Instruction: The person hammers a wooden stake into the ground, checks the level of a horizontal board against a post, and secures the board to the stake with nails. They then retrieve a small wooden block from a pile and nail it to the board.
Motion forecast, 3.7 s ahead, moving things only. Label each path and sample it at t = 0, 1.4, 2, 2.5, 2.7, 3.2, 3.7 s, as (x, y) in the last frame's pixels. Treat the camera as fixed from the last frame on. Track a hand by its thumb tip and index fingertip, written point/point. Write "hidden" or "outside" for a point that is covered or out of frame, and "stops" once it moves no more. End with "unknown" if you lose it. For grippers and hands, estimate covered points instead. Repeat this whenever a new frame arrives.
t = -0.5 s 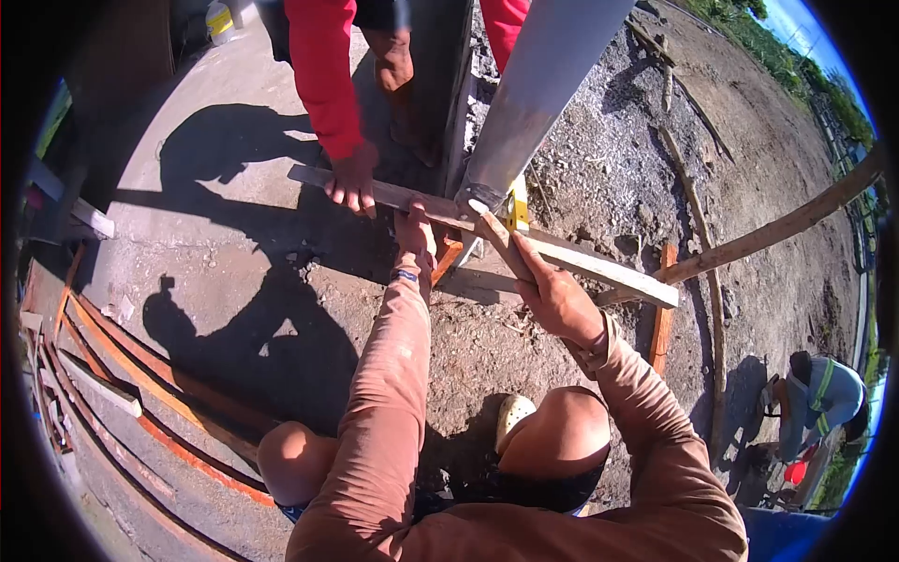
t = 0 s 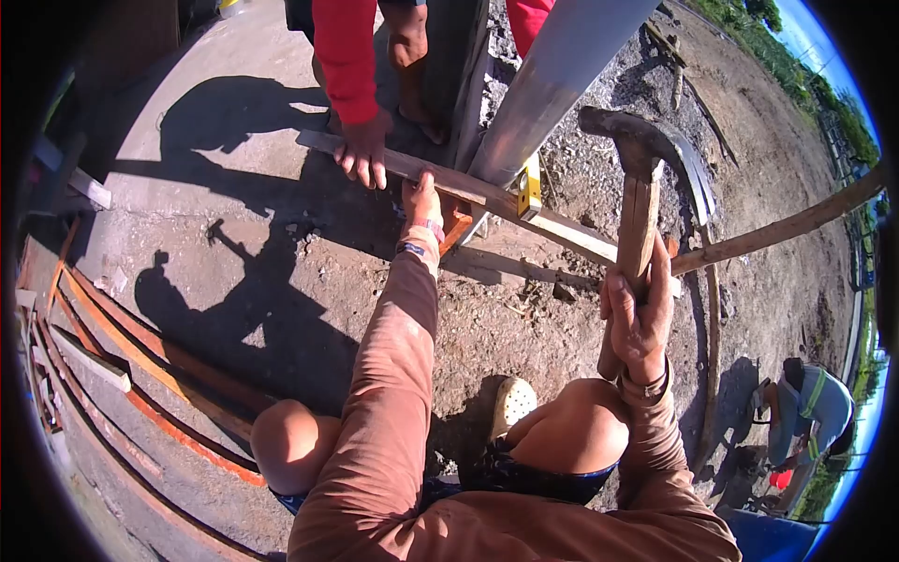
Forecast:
claw hammer with wooden handle: (638, 208) (546, 155) (529, 222) (553, 261) (552, 298) (537, 355) (548, 337)
left hand: (425, 169)/(421, 173) (424, 173)/(417, 172) (424, 173)/(418, 171) (470, 227)/(451, 209) (473, 228)/(453, 206) (461, 218)/(452, 213) (459, 223)/(453, 214)
right hand: (616, 278)/(642, 232) (555, 231)/(567, 201) (536, 286)/(548, 262) (562, 322)/(570, 296) (564, 341)/(566, 319) (538, 360)/(543, 339) (547, 230)/(532, 224)

